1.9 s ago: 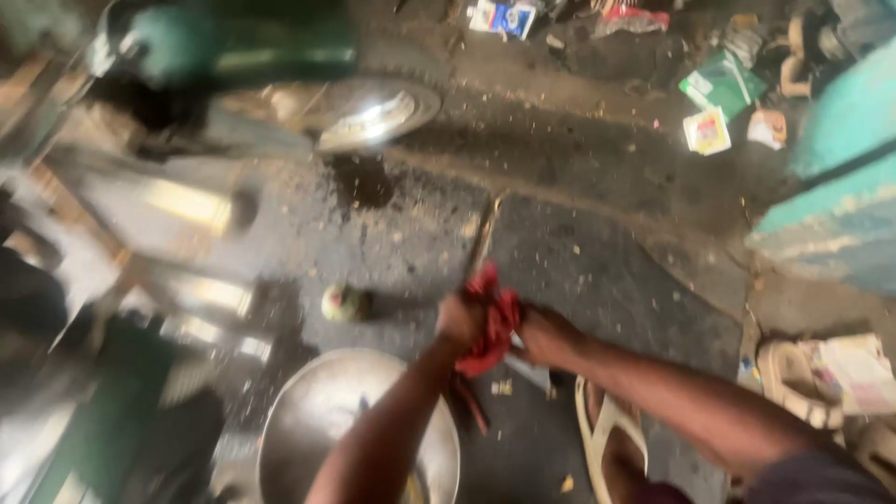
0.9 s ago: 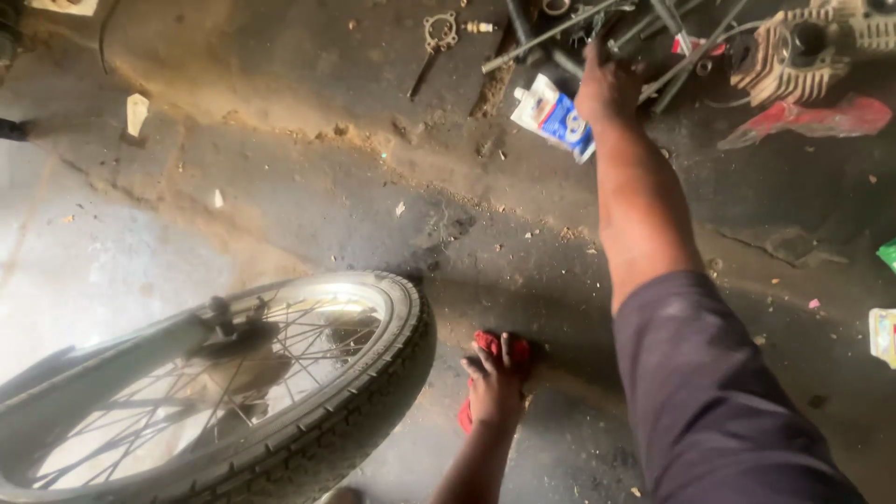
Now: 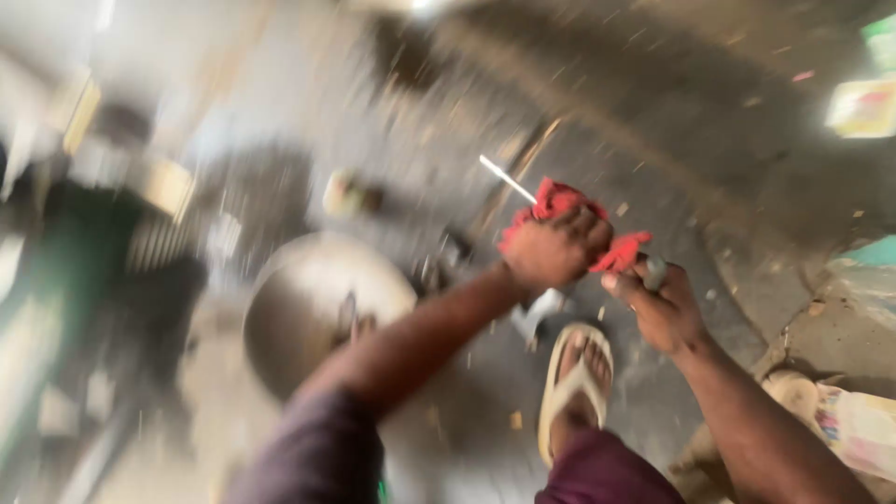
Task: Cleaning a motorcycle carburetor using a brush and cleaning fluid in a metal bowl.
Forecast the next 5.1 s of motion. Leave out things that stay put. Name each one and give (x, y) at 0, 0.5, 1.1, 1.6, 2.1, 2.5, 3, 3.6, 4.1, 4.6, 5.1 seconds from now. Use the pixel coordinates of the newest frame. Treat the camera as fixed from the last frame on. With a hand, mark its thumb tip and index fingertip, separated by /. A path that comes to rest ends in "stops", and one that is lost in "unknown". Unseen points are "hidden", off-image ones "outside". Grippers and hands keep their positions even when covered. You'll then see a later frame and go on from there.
red cloth rag: (571, 224) outside outside stops
T-handle socket wrench: (539, 203) (706, 446) outside (237, 503) (281, 468) (260, 471) (248, 440) (290, 451) (393, 486) outside (461, 494)
left hand: (588, 258)/(603, 230) outside/(462, 490) (204, 393)/(195, 365) (185, 393)/(176, 379) (205, 481)/(279, 432) (280, 384)/(314, 381) (298, 386)/(321, 385) (290, 378)/(317, 382) (396, 487)/(407, 474) (178, 283)/(192, 275) (241, 292)/(220, 271)
right hand: (621, 279)/(635, 293) (846, 469)/(816, 487) outside/(288, 487) (285, 489)/(270, 467) (338, 436)/(326, 403) (330, 503)/(324, 487) (348, 481)/(349, 456) (355, 497)/(346, 474) outside/(422, 469) outside (477, 501)/(488, 498)

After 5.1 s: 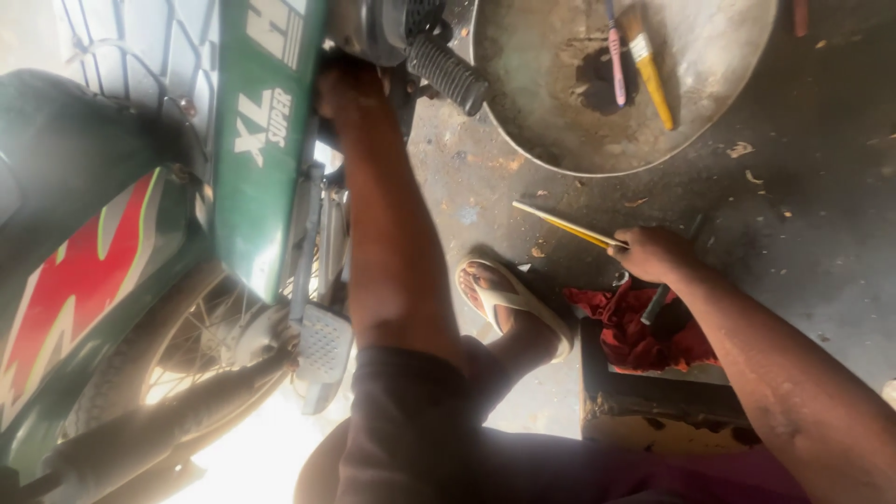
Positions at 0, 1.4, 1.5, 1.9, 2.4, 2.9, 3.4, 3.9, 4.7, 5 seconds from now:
T-handle socket wrench: (595, 235) (612, 201) (617, 205) (633, 196) (642, 198) (649, 209) (636, 210) (647, 207) (615, 209) (597, 227)
left hand: (347, 84)/(323, 65) (378, 71)/(341, 65) (378, 64)/(349, 53) (395, 31)/(369, 28) (402, 62)/(356, 75) (390, 49)/(360, 53) (383, 48)/(364, 59) (415, 57)/(373, 71) (325, 92)/(330, 74) (353, 85)/(374, 63)
right hand: (609, 249)/(621, 249) (626, 221)/(636, 215) (630, 221)/(641, 216) (645, 213)/(656, 211) (655, 214)/(664, 209) (662, 224)/(671, 221) (657, 228)/(666, 222) (669, 227)/(678, 226) (638, 227)/(647, 225) (606, 208)/(612, 195)

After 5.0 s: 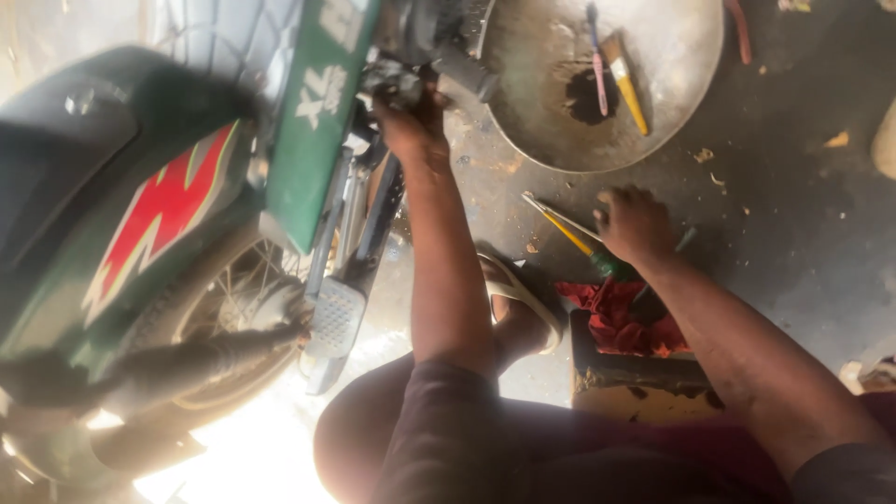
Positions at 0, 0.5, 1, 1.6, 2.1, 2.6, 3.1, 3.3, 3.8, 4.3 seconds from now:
metal carburetor: (393, 84) (391, 81) (402, 82) (406, 73) (397, 82) (395, 61) (402, 65) (400, 61) (401, 53) (387, 62)
left hand: (373, 91)/(392, 75) (364, 88)/(402, 76) (359, 95)/(370, 69) (380, 96)/(369, 77) (365, 94)/(361, 84) (372, 72)/(377, 65) (366, 67)/(363, 64) (375, 66)/(374, 70) (383, 71)/(386, 72) (404, 55)/(388, 50)
right hand: (596, 215)/(602, 203) (419, 103)/(389, 38) (414, 105)/(403, 44) (408, 100)/(398, 32) (412, 104)/(395, 50) (430, 97)/(398, 63) (446, 118)/(409, 72) (444, 113)/(406, 70) (448, 103)/(416, 67) (712, 94)/(727, 85)

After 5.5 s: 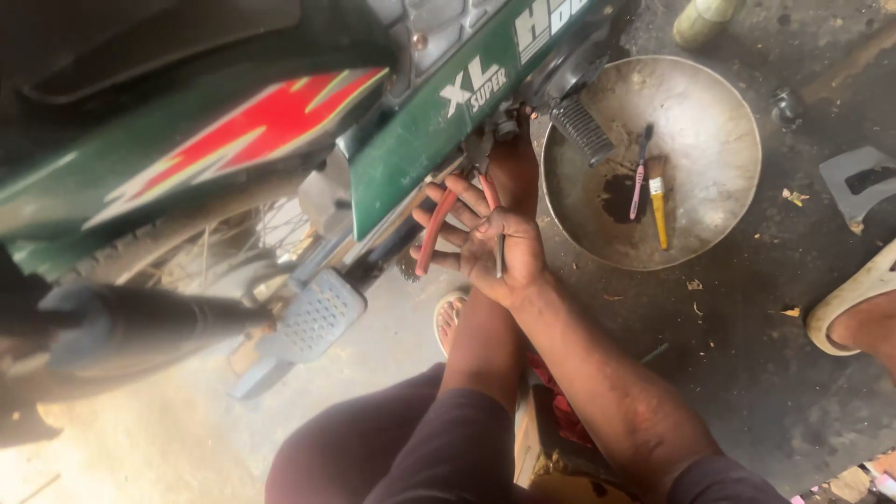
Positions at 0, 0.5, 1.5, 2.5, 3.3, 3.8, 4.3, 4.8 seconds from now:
red-handled pliers: (462, 193) (495, 175) (553, 160) (538, 145) (550, 172) (585, 340) stops
metal carburetor: (504, 123) (533, 124) (560, 100) (542, 116) (540, 127) (552, 109) (563, 118) (568, 112)
long metal bolt: (500, 255) (509, 254) (582, 244) (588, 208) (601, 251) hidden hidden hidden
left hand: (515, 127)/(468, 119) (511, 144)/(461, 130) (462, 199)/(420, 185) (514, 158)/(508, 143) (531, 149)/(544, 133) (544, 102)/(529, 86) (538, 101)/(530, 85) (541, 100)/(537, 85)
right hand: (484, 228)/(448, 179) (504, 220)/(475, 163) (564, 201)/(519, 177) (581, 174)/(510, 135) (591, 230)/(527, 194) (583, 266)/(585, 238) (566, 145)/(573, 127) (581, 138)/(574, 128)

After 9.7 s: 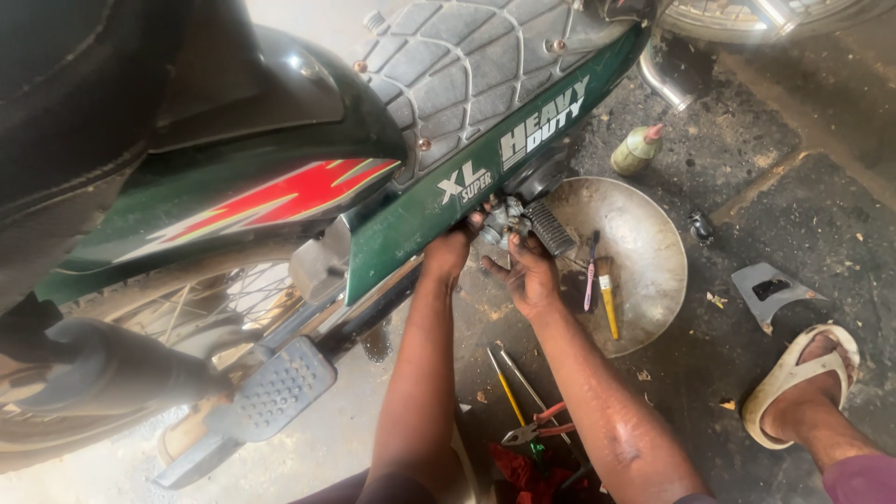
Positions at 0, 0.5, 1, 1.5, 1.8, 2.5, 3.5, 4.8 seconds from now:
left hand: (482, 215)/(477, 204) (481, 212)/(482, 205) (486, 215)/(476, 202) (484, 215)/(475, 202) (483, 217)/(476, 206) (471, 206)/(463, 199) (494, 207)/(490, 199) (498, 206)/(484, 196)
right hand: (512, 242)/(517, 237) (515, 241)/(521, 235) (516, 242)/(518, 233) (513, 241)/(517, 232) (511, 242)/(512, 236) (508, 238)/(508, 228) (499, 239)/(512, 218) (496, 238)/(508, 215)

